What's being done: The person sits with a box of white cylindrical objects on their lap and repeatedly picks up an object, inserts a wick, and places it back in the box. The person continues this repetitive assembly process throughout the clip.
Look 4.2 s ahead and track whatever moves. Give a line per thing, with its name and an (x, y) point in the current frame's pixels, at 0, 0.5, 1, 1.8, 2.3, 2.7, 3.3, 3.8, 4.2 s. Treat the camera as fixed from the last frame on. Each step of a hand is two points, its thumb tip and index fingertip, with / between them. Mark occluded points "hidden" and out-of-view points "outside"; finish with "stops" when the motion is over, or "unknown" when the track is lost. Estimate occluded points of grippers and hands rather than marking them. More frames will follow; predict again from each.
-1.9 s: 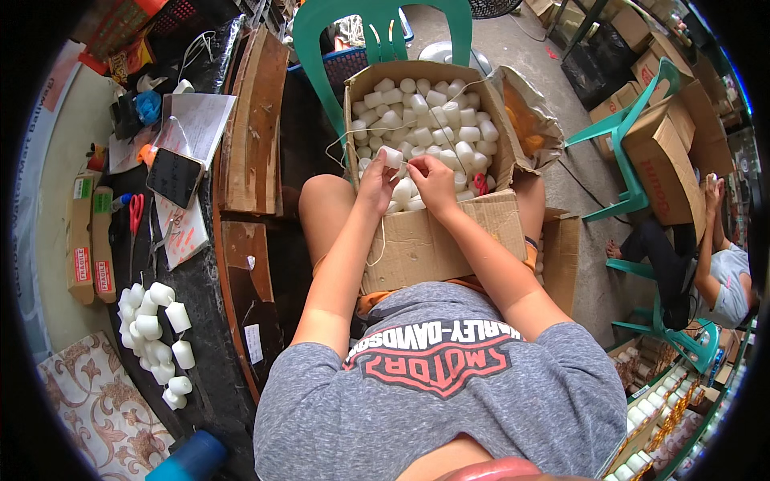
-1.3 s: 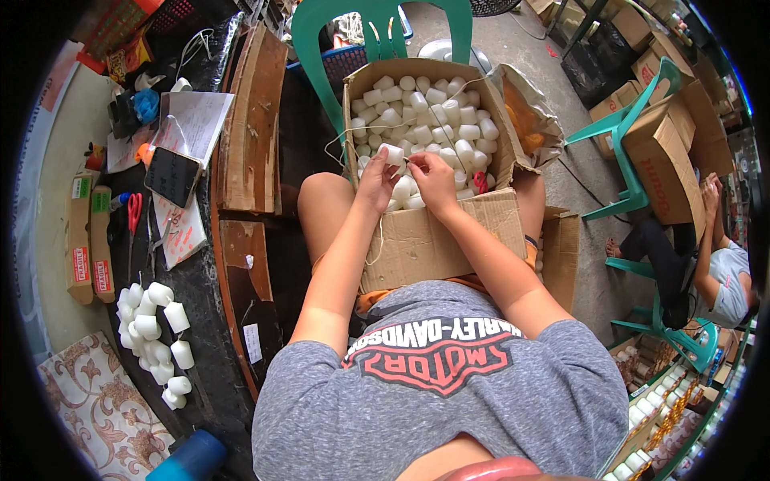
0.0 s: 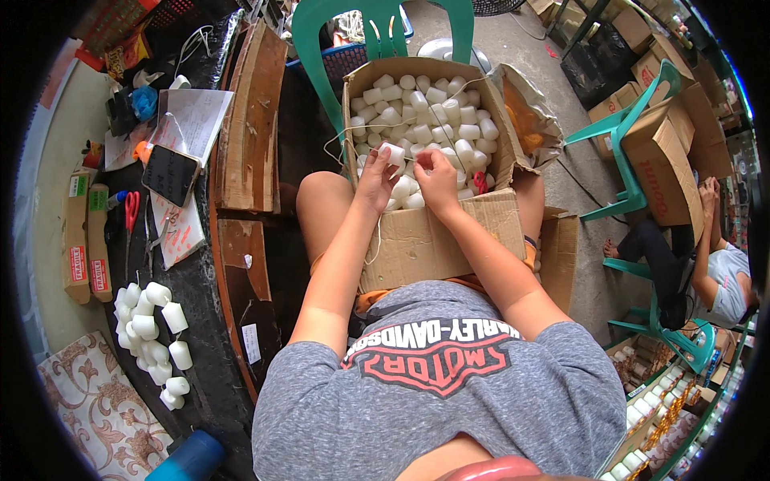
white cylindrical piece: (392, 154) (407, 148) (375, 158) (400, 196) (399, 188) (402, 191) (407, 195) (402, 198) hidden
long white wick string: (380, 228) (376, 221) (544, 179) (498, 148) (496, 191) stops
left hand: (387, 150)/(387, 147) (424, 158)/(400, 106) (382, 166)/(376, 151) (411, 177)/(416, 179) (396, 165)/(409, 164) (416, 182)/(420, 186) (410, 181)/(414, 185) (411, 186)/(412, 189) (409, 193)/(410, 201)
right hand: (414, 166)/(420, 153) (415, 135)/(412, 124) (713, 328)/(712, 316) (438, 182)/(449, 151) (420, 173)/(420, 173) (425, 176)/(423, 173) (417, 186)/(419, 180) (417, 189)/(421, 187) (413, 200)/(414, 191)

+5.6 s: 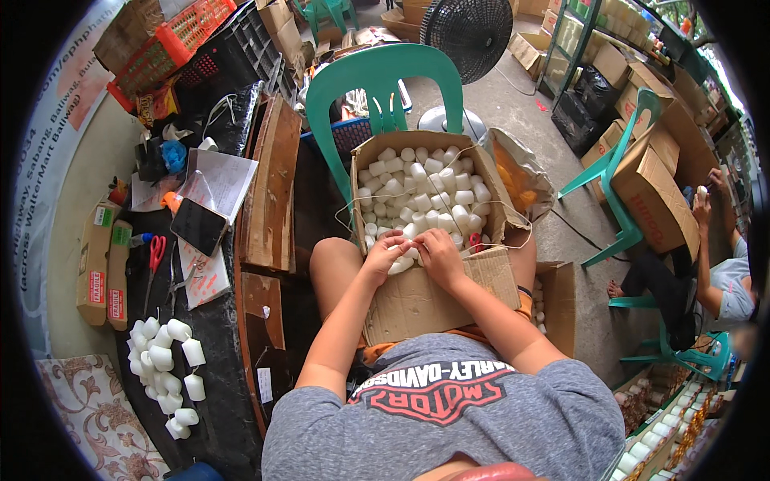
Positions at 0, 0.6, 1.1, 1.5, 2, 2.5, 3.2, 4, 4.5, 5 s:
long white wick string: (493, 245) (495, 246) (495, 244) (480, 236) (475, 233) (439, 268) (486, 236) (486, 227) stops
left hand: (408, 243)/(411, 244) (414, 252)/(412, 249) (416, 252)/(413, 248) (410, 250)/(407, 246) (412, 249)/(410, 243) (407, 244)/(404, 240) (401, 241)/(398, 239) (415, 242)/(413, 238) (440, 248)/(432, 236) (432, 236)/(428, 234)
right hand: (417, 245)/(420, 241) (419, 251)/(422, 248) (419, 249)/(424, 245) (413, 256)/(425, 259) (420, 264)/(434, 274) (441, 297)/(427, 260) (568, 207)/(577, 194) (417, 237)/(423, 236) (438, 236)/(441, 236) (437, 234)/(438, 233)

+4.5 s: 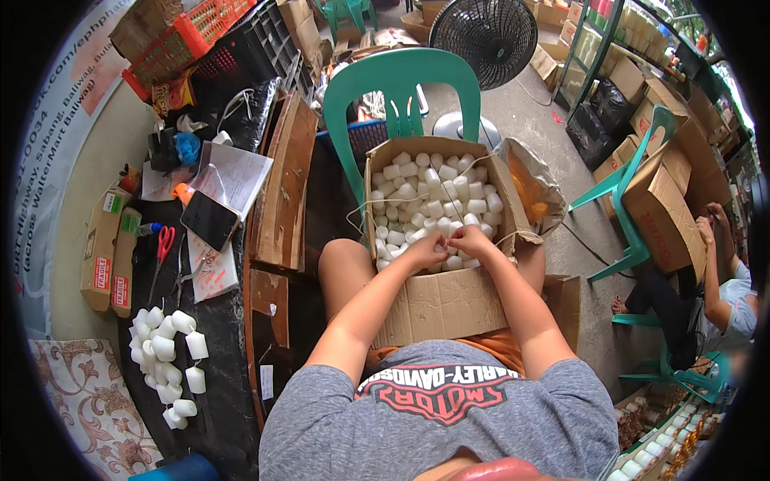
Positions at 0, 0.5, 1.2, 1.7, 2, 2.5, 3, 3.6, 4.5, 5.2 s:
long white wick string: (503, 238) (501, 237) (502, 238) (494, 227) (469, 232) (489, 244) (490, 240) (453, 249) stops
left hand: (448, 256)/(442, 243) (441, 243)/(438, 241) (443, 243)/(441, 239) (435, 236)/(434, 239) (448, 260)/(444, 261) (398, 256)/(392, 253) (459, 239)/(453, 222) (422, 226)/(437, 231) (425, 236)/(433, 233) (424, 235)/(424, 231)
right hand: (448, 243)/(450, 244) (446, 241)/(447, 240) (443, 236)/(451, 238) (444, 241)/(452, 239) (486, 209)/(473, 208) (602, 215)/(593, 208) (522, 222)/(515, 217) (458, 252)/(461, 244) (452, 253)/(456, 246) (448, 253)/(452, 247)

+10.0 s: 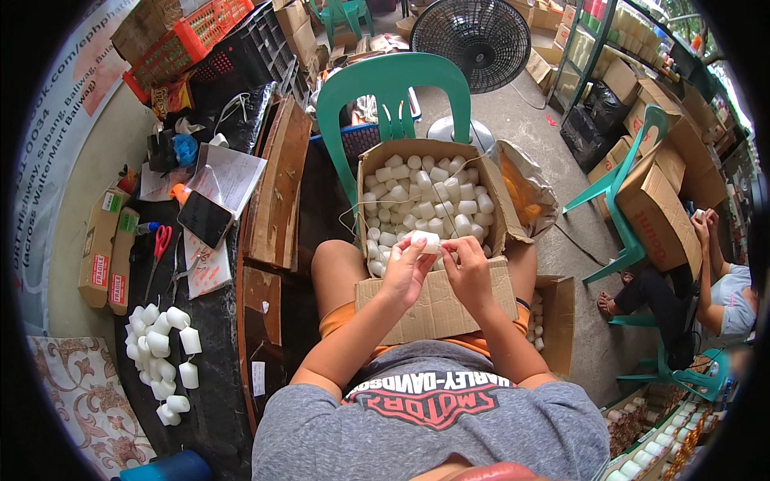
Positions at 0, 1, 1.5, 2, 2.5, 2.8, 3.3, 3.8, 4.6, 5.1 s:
white cylindrical piece: (425, 243) (427, 240) (436, 241) (411, 228) (401, 252) hidden hidden hidden (409, 255) (410, 257)
long white wick string: (443, 247) (442, 245) (443, 239) (449, 269) (490, 197) (472, 212) (438, 247) (429, 234) (429, 215) (423, 234)
left hand: (421, 239)/(416, 237) (423, 239)/(417, 235) (440, 253)/(433, 220) (419, 232)/(414, 218) (408, 207)/(407, 205) (439, 242)/(446, 234) (438, 253)/(439, 238) (425, 241)/(416, 230) (415, 236)/(419, 237) (416, 237)/(418, 241)
right hand: (445, 253)/(448, 246) (444, 250)/(447, 244) (444, 248)/(448, 239) (462, 354)/(476, 354) (458, 316)/(475, 306) (425, 266)/(428, 252) (452, 242)/(448, 238) (452, 242)/(449, 237) (456, 231)/(465, 205) (429, 233)/(429, 230)

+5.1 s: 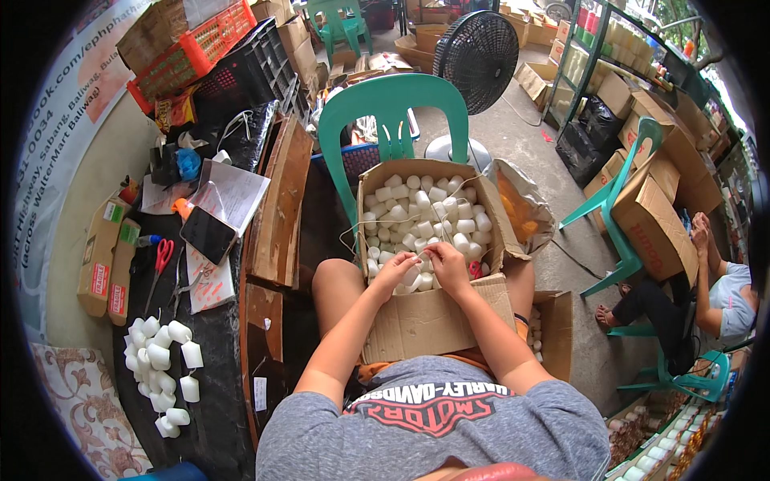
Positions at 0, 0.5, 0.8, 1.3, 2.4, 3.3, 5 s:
long white wick string: (422, 253) (424, 254) (426, 256) (422, 259) (423, 259) (423, 262) (453, 268)
left hand: (415, 256)/(418, 260) (419, 258)/(420, 256) (424, 262)/(424, 262) (419, 260)/(422, 261) (419, 262)/(420, 261) (420, 264)/(418, 263) (394, 252)/(394, 253)
right hand: (428, 252)/(428, 248) (428, 258)/(427, 255) (430, 258)/(428, 254) (423, 262)/(426, 258) (426, 262)/(427, 258) (424, 263)/(426, 262) (475, 288)/(482, 264)

